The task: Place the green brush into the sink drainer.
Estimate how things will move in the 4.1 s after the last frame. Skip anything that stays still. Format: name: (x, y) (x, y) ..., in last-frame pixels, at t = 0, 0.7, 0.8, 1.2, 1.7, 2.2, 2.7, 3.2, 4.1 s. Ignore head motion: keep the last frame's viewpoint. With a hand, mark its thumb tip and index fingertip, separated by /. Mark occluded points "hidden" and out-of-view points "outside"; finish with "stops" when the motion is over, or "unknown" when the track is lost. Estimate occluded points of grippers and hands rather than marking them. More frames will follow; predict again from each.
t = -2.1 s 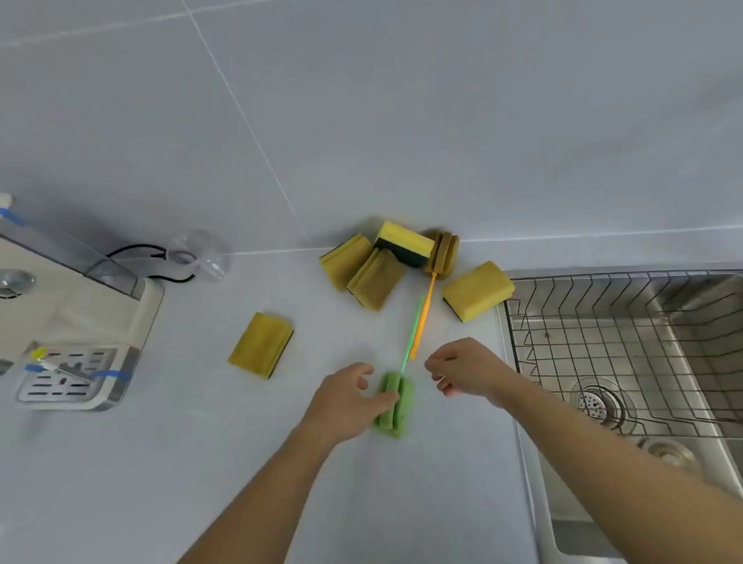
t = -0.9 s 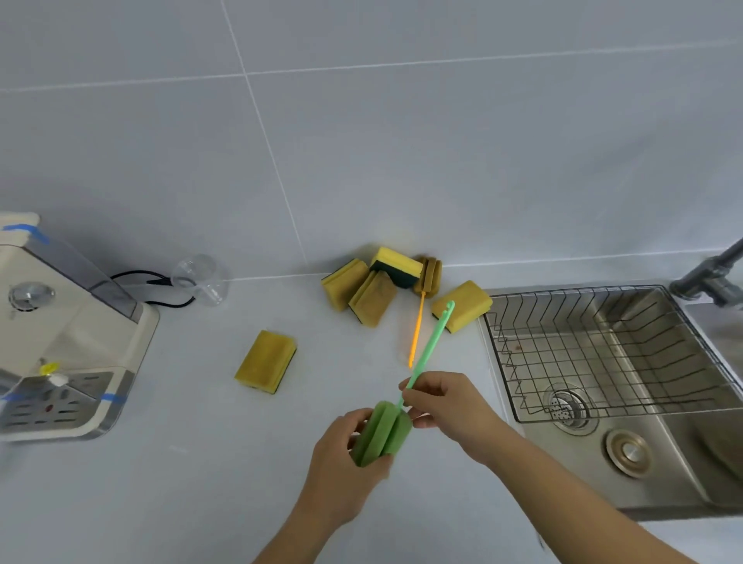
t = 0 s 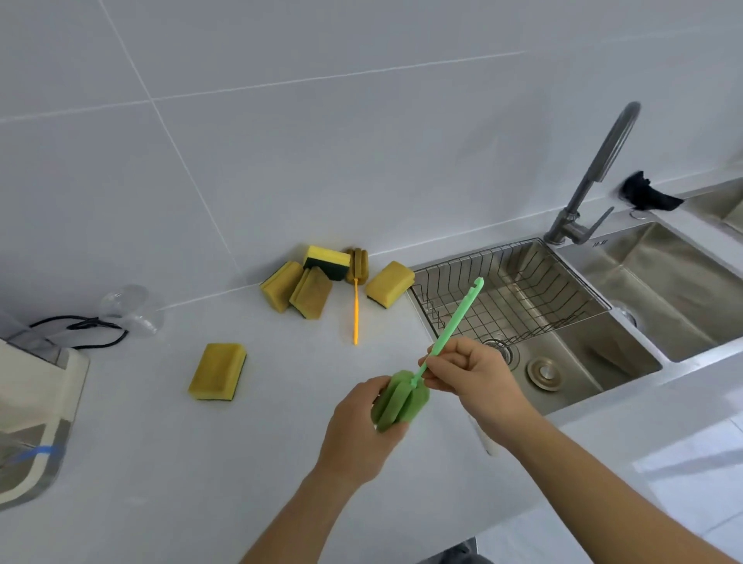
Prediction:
green sponge brush: (427, 363) (545, 289) (556, 282) (541, 281) (506, 282) (493, 281) (488, 283) stops
left hand: (410, 419)/(401, 384) (538, 332)/(528, 312) (547, 322)/(536, 301) (512, 312)/(510, 285) (483, 300)/(479, 279) (467, 299)/(467, 281) (469, 295)/(466, 281) (468, 295)/(462, 278) (462, 280)/(455, 274)
right hand: (428, 364)/(428, 361) (545, 291)/(543, 290) (555, 284)/(554, 283) (579, 257)/(577, 250) (544, 263)/(541, 261) (524, 271)/(520, 271) (514, 271)/(512, 273) (517, 269)/(513, 275) (523, 262)/(516, 268)

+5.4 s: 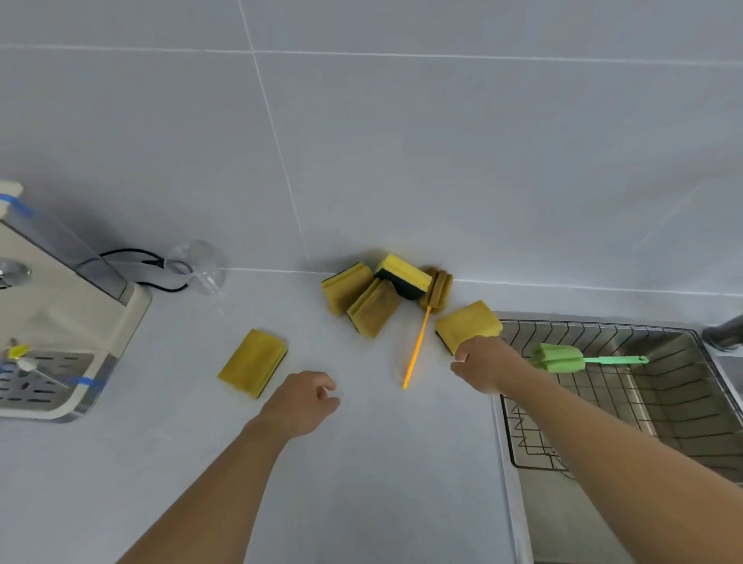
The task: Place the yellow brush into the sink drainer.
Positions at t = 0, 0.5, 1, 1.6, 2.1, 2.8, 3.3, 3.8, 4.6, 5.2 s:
yellow sponge brush: (424, 324) (424, 324) (423, 324) (437, 321) (479, 339) (613, 407) (671, 404) (637, 388) (620, 372) (618, 373)
left hand: (338, 396)/(336, 386) (400, 379)/(395, 374) (403, 377)/(404, 382) (404, 382)/(405, 381) (432, 416)/(433, 407) (530, 436)/(536, 418) (597, 420)/(596, 415) (574, 404)/(572, 393) (560, 382)/(548, 377) (549, 384)/(539, 378)
right hand: (454, 360)/(457, 356) (420, 351)/(421, 361) (418, 352)/(418, 349) (425, 348)/(423, 352) (469, 352)/(465, 356) (608, 411)/(591, 413) (656, 408)/(643, 406) (625, 394)/(618, 394) (609, 380)/(603, 379) (605, 379)/(600, 380)

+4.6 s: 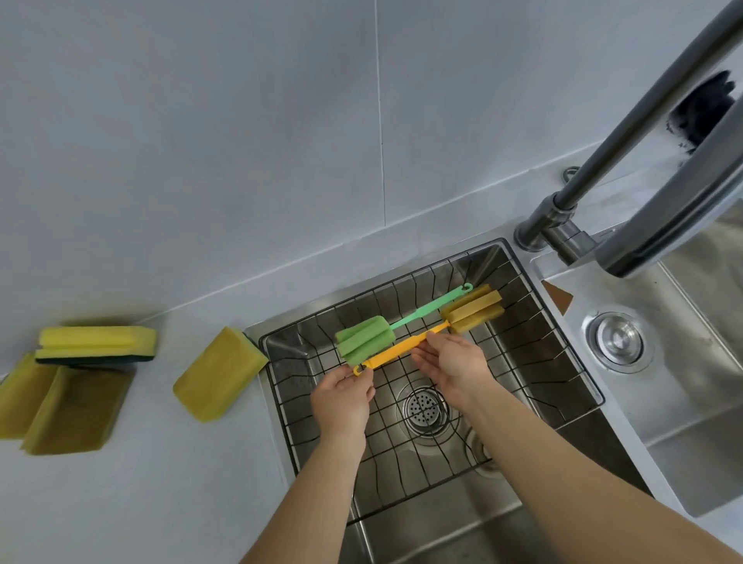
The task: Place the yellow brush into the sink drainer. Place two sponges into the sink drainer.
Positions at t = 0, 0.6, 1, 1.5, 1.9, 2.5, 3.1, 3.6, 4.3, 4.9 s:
brownish yellow and green sponge: (78, 409) (78, 409) (78, 409) (78, 409) (78, 409) (78, 409) (78, 409) (77, 424) (79, 440) (47, 515)
left hand: (371, 373)/(361, 367) (365, 376)/(357, 368) (364, 388)/(358, 376) (365, 407)/(372, 399) (303, 480)/(306, 452) outside outside outside outside outside
right hand: (428, 339)/(423, 339) (424, 340)/(420, 342) (422, 343)/(419, 347) (428, 362)/(422, 363) (401, 437)/(403, 408) (257, 508)/(267, 458) (46, 540)/(23, 490) (57, 443)/outside (43, 456)/(7, 449) outside

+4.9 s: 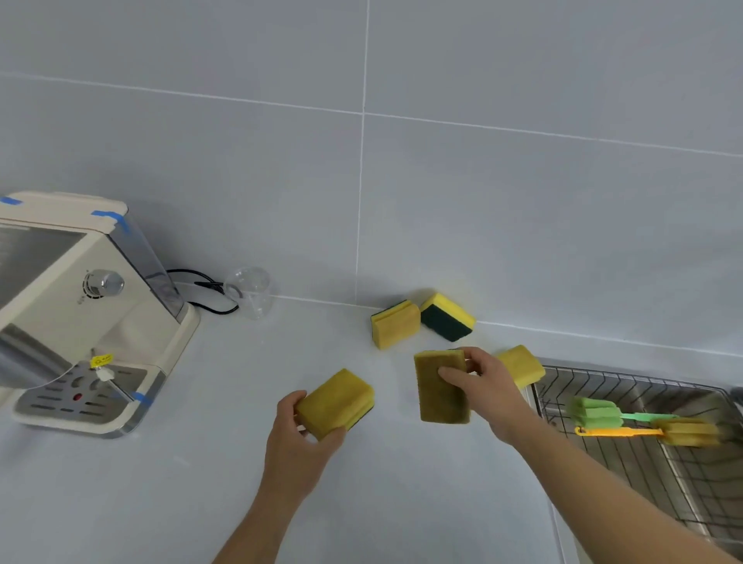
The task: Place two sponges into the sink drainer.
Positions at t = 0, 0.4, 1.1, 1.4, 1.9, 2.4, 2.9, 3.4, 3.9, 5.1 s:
yellow and green sponge: (336, 404) (391, 418) (521, 444) (577, 443) (631, 453) (602, 480) (598, 478) (599, 475) (596, 479) (585, 471)
brownish yellow and green sponge: (442, 386) (523, 413) (687, 470) (720, 480) (723, 473) (665, 478) (649, 478) (620, 475) (617, 479) (629, 482)
left hand: (344, 430)/(310, 394) (402, 436)/(369, 396) (534, 442)/(518, 409) (603, 437)/(583, 398) (679, 441)/(634, 410) (644, 455)/(598, 442) (625, 457)/(594, 436) (624, 493)/(603, 433) (614, 501)/(602, 435) (553, 468)/(532, 435)
right hand: (438, 366)/(446, 355) (541, 389)/(521, 386) (731, 456)/(665, 438) outside/(706, 453) (742, 460)/(707, 436) (662, 468)/(661, 441) (648, 465)/(646, 436) (638, 472)/(631, 451) (633, 476)/(630, 468) (661, 469)/(648, 449)

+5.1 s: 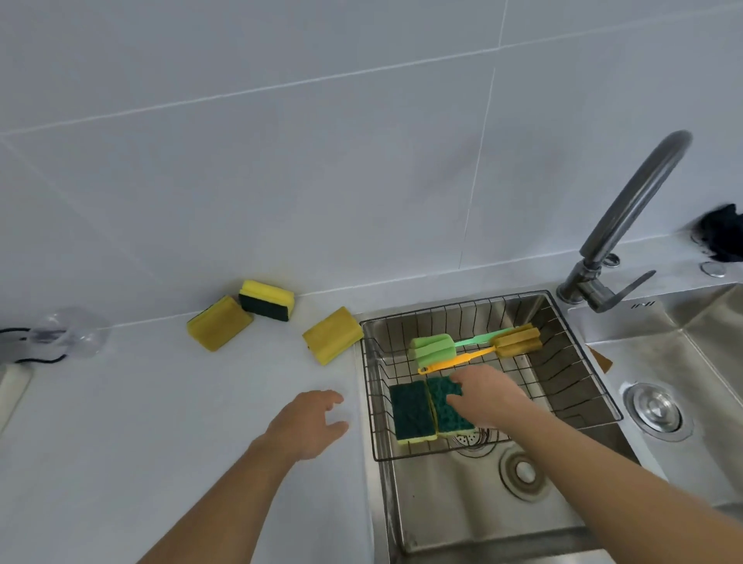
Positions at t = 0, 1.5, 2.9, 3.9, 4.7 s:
yellow and green sponge: (219, 322) (219, 322) (212, 429) (226, 454) (350, 418)
yellow and green sponge: (333, 335) (322, 342) (304, 419) (354, 426) (473, 391)
left hand: (347, 421)/(340, 393) (193, 347)/(174, 317) (199, 457)/(197, 421) (233, 479)/(216, 444) (367, 438)/(340, 400)
right hand: (447, 389)/(449, 372) (335, 342)/(308, 313) (292, 425)/(298, 396) (343, 424)/(344, 404) (477, 386)/(470, 372)

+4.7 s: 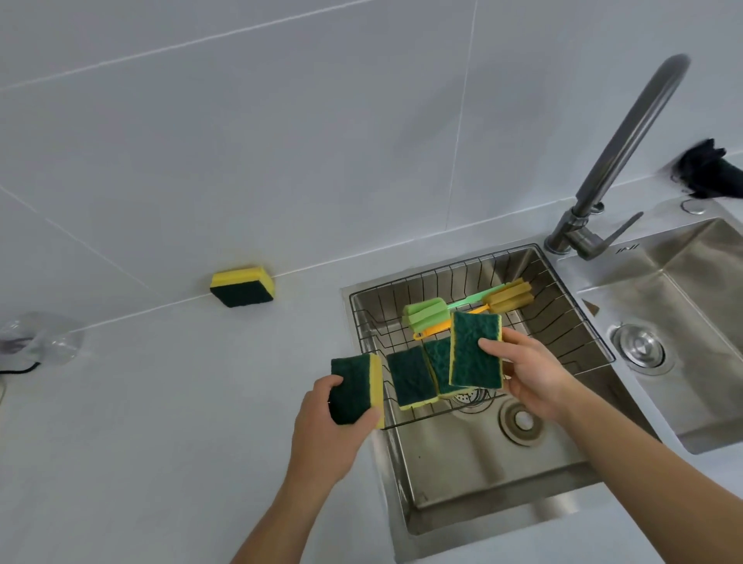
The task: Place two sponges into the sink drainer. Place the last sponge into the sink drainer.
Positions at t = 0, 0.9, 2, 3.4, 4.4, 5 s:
yellow and green sponge: (356, 390) (447, 341) (499, 343) (492, 350) hidden hidden
yellow and green sponge: (476, 350) (484, 344) (527, 335) (524, 337) (518, 342) (518, 342)
left hand: (376, 408)/(344, 373) (474, 356)/(436, 324) (508, 374)/(489, 321) (462, 352)/(451, 327) (219, 435)/(218, 419) (259, 402)/(252, 370)
right hand: (480, 345)/(471, 332) (487, 336)/(482, 322) (521, 336)/(530, 306) (526, 346)/(530, 341) (359, 361)/(363, 340) (312, 338)/(317, 308)

